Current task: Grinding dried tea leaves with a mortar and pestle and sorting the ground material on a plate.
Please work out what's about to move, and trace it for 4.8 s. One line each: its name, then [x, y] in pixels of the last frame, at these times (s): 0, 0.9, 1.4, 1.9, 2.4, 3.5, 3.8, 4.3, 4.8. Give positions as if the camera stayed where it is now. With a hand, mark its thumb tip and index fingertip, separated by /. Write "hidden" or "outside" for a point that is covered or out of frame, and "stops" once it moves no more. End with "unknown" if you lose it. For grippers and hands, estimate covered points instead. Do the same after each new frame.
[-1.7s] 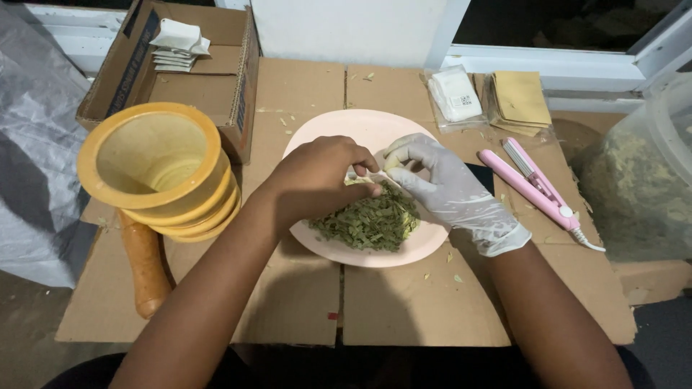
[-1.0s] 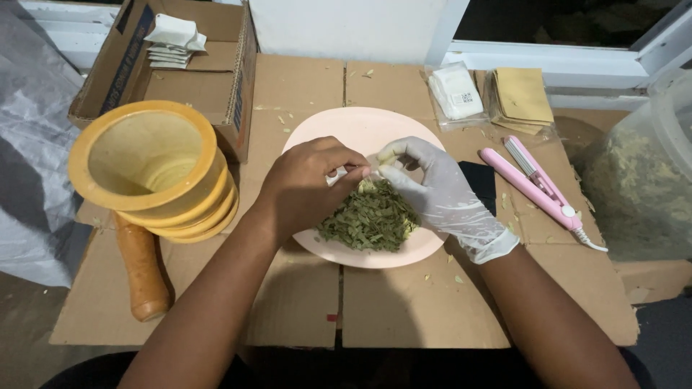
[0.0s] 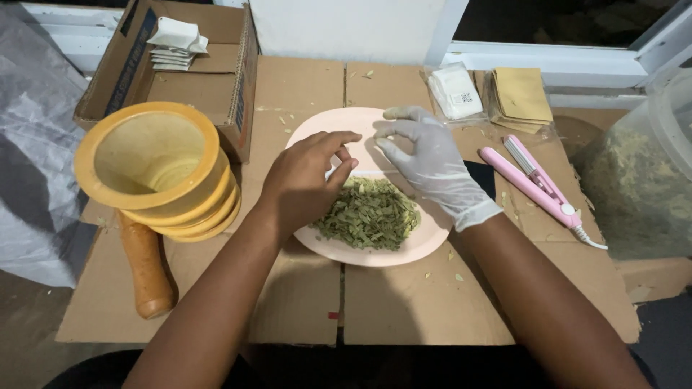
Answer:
left hand: [349, 161]/[356, 139] [362, 177]/[368, 177] [359, 169]/[358, 166] [354, 162]/[349, 161] [353, 159]/[348, 161] [369, 235]/[373, 210] [369, 230]/[370, 217] [373, 222]/[368, 216] [373, 207]/[371, 201]
right hand: [378, 142]/[379, 136] [385, 151]/[368, 141] [387, 164]/[378, 149] [370, 168]/[370, 154] [371, 162]/[372, 148] [383, 170]/[371, 162] [388, 218]/[371, 201] [390, 212]/[380, 203] [391, 205]/[382, 194]

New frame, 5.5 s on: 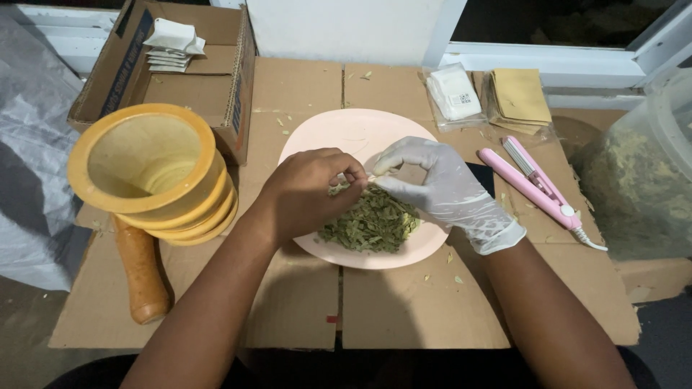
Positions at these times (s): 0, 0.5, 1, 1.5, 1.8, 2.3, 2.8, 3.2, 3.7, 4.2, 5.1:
thin tea stem: [370, 178] [369, 175] [368, 143] stops
left hand: [367, 183]/[363, 184] [359, 173]/[360, 175] [349, 180]/[361, 182] [363, 235]/[368, 214] [367, 227]/[367, 218] [373, 195]/[371, 193] [364, 192]/[366, 185] [358, 180]/[357, 179] [351, 162]/[349, 174] [351, 171]/[351, 166] [348, 246]/[355, 187]
right hand: [374, 183]/[367, 175] [374, 178]/[370, 169] [374, 150]/[374, 145] [382, 172]/[376, 161] [381, 175]/[374, 165] [380, 184]/[378, 184] [377, 192]/[379, 187] [371, 184]/[371, 181] [374, 169]/[372, 170] [372, 152]/[371, 152] [394, 186]/[378, 179]

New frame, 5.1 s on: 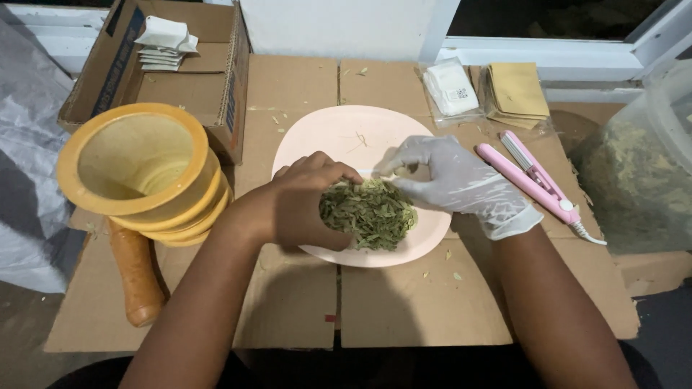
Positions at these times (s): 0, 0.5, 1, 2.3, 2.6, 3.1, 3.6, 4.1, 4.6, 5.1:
left hand: [345, 244]/[351, 185] [336, 233]/[349, 194] [351, 188]/[354, 174] [351, 173]/[350, 173] [349, 171]/[350, 163] [355, 215]/[360, 192] [356, 213]/[362, 201] [359, 208]/[363, 184] [362, 209]/[354, 183] [359, 174]/[357, 181]
right hand: [391, 183]/[375, 176] [382, 196]/[378, 193] [372, 185]/[367, 186] [366, 176]/[360, 171] [367, 166]/[359, 164] [375, 146]/[368, 134] [371, 176]/[360, 168] [370, 195]/[359, 182] [365, 200]/[359, 186] [370, 183]/[368, 174]

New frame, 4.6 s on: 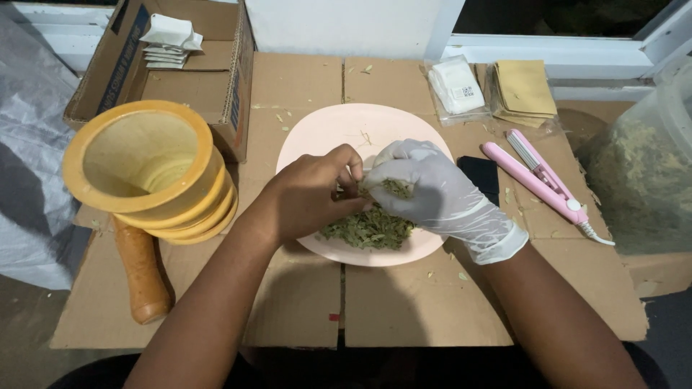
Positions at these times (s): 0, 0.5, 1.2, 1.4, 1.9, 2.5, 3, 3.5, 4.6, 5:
left hand: [366, 208]/[358, 181] [363, 172]/[361, 179] [354, 170]/[358, 164] [355, 178]/[356, 172] [337, 236]/[340, 205] [338, 224]/[346, 214] [356, 203]/[359, 154] [350, 209]/[349, 127] [328, 226]/[348, 147] [333, 231]/[358, 151]
right hand: [369, 198]/[363, 185] [374, 181]/[372, 173] [374, 170]/[373, 167] [375, 156]/[376, 154] [376, 159]/[377, 143] [373, 160]/[373, 149] [368, 172]/[357, 161] [352, 198]/[341, 186] [373, 166]/[375, 161] [384, 132]/[387, 132]

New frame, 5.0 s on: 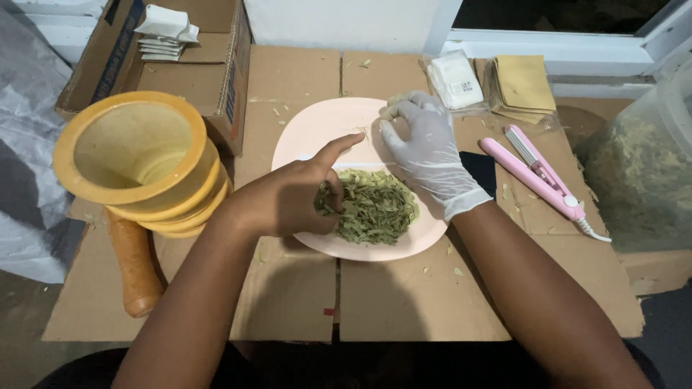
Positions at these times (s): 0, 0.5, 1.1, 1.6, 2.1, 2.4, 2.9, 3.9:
bunch of dried green tea leaves: [370, 207] [370, 207] [359, 200] [365, 175] [366, 167] [366, 176] [363, 194] [353, 202]
left hand: [329, 225]/[355, 144] [333, 220]/[363, 147] [347, 229]/[351, 183] [353, 193]/[356, 166] [356, 180]/[355, 162] [354, 194]/[354, 185] [338, 225]/[345, 168] [322, 208]/[345, 182]
right hand: [382, 126]/[386, 126] [377, 143]/[377, 134] [369, 228]/[360, 184] [373, 190]/[361, 165] [380, 177]/[361, 158] [381, 187]/[360, 175] [381, 204]/[366, 170] [371, 226]/[384, 221]

